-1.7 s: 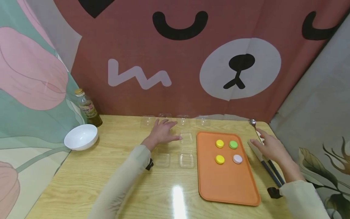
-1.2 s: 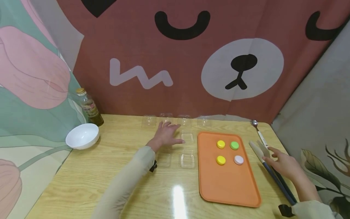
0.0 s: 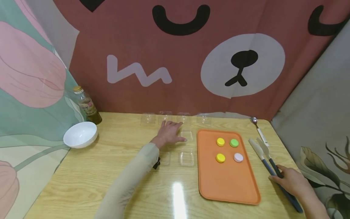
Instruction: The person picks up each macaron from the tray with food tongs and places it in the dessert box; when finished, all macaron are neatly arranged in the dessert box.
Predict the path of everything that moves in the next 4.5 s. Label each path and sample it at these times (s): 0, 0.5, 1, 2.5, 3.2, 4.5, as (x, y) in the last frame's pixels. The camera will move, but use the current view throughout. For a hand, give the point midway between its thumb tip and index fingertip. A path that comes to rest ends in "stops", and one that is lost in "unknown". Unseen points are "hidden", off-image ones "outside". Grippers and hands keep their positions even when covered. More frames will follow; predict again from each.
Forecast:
blue food tongs with pale tips: (272, 167) (272, 165) (277, 161) (261, 163) (261, 163) (249, 146)
green macaron: (234, 143) (234, 143) (234, 143) (234, 143) (235, 142) (219, 127)
right hand: (275, 173) (278, 169) (285, 164) (269, 169) (269, 168) (253, 149)

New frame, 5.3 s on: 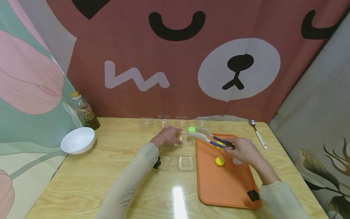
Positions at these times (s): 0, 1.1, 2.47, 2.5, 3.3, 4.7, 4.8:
blue food tongs with pale tips: (218, 142) (213, 144) (224, 143) (225, 144) (243, 149) (247, 161) (247, 161)
green macaron: (192, 130) (187, 135) (186, 138) stops
left hand: (184, 137) (184, 137) (184, 136) (184, 136) (167, 131) (162, 138) (162, 138)
right hand: (225, 146) (219, 148) (230, 147) (231, 147) (249, 153) (254, 166) (254, 166)

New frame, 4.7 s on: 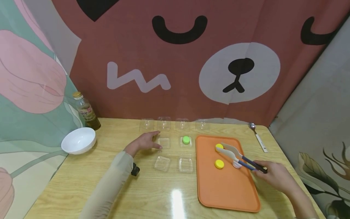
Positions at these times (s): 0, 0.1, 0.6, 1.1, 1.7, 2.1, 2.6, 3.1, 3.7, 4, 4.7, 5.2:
blue food tongs with pale tips: (247, 163) (247, 163) (247, 164) (248, 164) (246, 157) (240, 150) (231, 142) (226, 140) (215, 135) (211, 134) (198, 138) (192, 140)
yellow macaron: (219, 147) (219, 147) (219, 147) (220, 146) (218, 139) (210, 133) (202, 126) (196, 124) (186, 121) (182, 120) (171, 127) (165, 133)
right hand: (254, 168) (254, 168) (255, 170) (255, 169) (253, 162) (247, 154) (239, 146) (233, 143) (222, 139) (217, 137) (204, 140) (198, 142)

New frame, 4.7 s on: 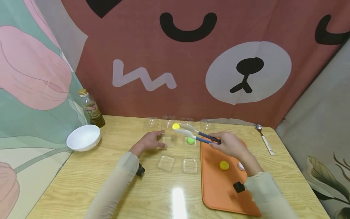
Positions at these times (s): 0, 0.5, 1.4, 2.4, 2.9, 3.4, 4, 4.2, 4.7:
blue food tongs with pale tips: (204, 138) (197, 141) (194, 144) (198, 142) (216, 141) (240, 149) (255, 173) (256, 177) (259, 183)
yellow macaron: (176, 127) (170, 132) (168, 138) stops
right hand: (210, 141) (203, 143) (200, 147) (204, 145) (222, 144) (247, 153) (263, 178) (264, 182) (267, 188)

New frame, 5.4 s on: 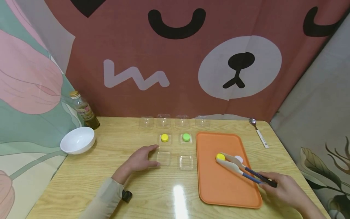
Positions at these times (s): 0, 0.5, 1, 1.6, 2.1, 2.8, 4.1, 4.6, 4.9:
blue food tongs with pale tips: (253, 175) (249, 167) (247, 154) (239, 145) (224, 143) (208, 145) (193, 156) stops
yellow macaron: (220, 158) (218, 149) (216, 135) (207, 128) (193, 128) (178, 134) (165, 153) stops
right hand: (259, 180) (256, 172) (254, 158) (246, 149) (232, 147) (216, 148) (200, 158) stops

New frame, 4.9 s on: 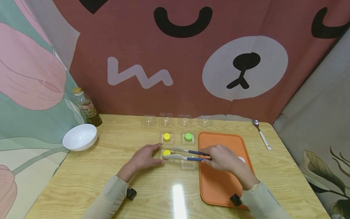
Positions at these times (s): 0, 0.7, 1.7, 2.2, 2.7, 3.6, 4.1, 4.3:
blue food tongs with pale tips: (195, 156) (197, 155) (251, 161) (270, 180) (271, 184) (273, 185) (270, 182) (267, 181)
left hand: (165, 153) (165, 153) (173, 148) (191, 157) (191, 161) (188, 159) stops
right hand: (202, 158) (204, 158) (258, 166) (278, 183) (281, 189) (283, 189) (280, 186) (278, 185)

